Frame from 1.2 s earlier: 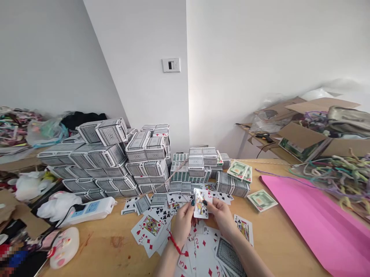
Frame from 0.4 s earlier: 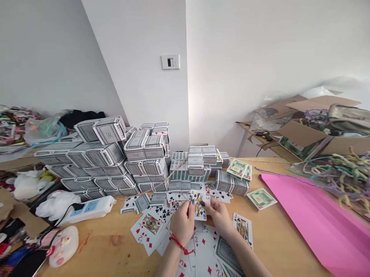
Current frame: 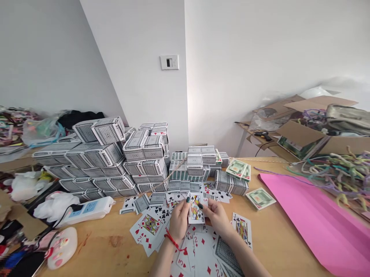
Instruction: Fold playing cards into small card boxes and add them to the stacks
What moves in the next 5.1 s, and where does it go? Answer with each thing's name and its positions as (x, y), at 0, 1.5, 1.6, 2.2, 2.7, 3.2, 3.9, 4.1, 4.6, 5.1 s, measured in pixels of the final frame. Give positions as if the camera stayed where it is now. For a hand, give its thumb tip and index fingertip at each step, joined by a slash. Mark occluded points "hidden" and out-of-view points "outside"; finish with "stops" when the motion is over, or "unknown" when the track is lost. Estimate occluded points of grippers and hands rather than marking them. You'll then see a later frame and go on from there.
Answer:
left hand: (190, 202)/(191, 213) (186, 202)/(187, 211) (186, 202)/(187, 211) (189, 204)/(191, 213) (193, 206)/(196, 213) (193, 208)/(197, 209) (186, 202)/(188, 198) stops
right hand: (201, 206)/(203, 210) (204, 202)/(205, 211) (204, 203)/(207, 210) (201, 207)/(202, 210) (203, 203)/(207, 211) (205, 201)/(202, 207) (201, 204)/(195, 202) (202, 204)/(199, 208) (204, 201)/(200, 197) (204, 202)/(202, 195)

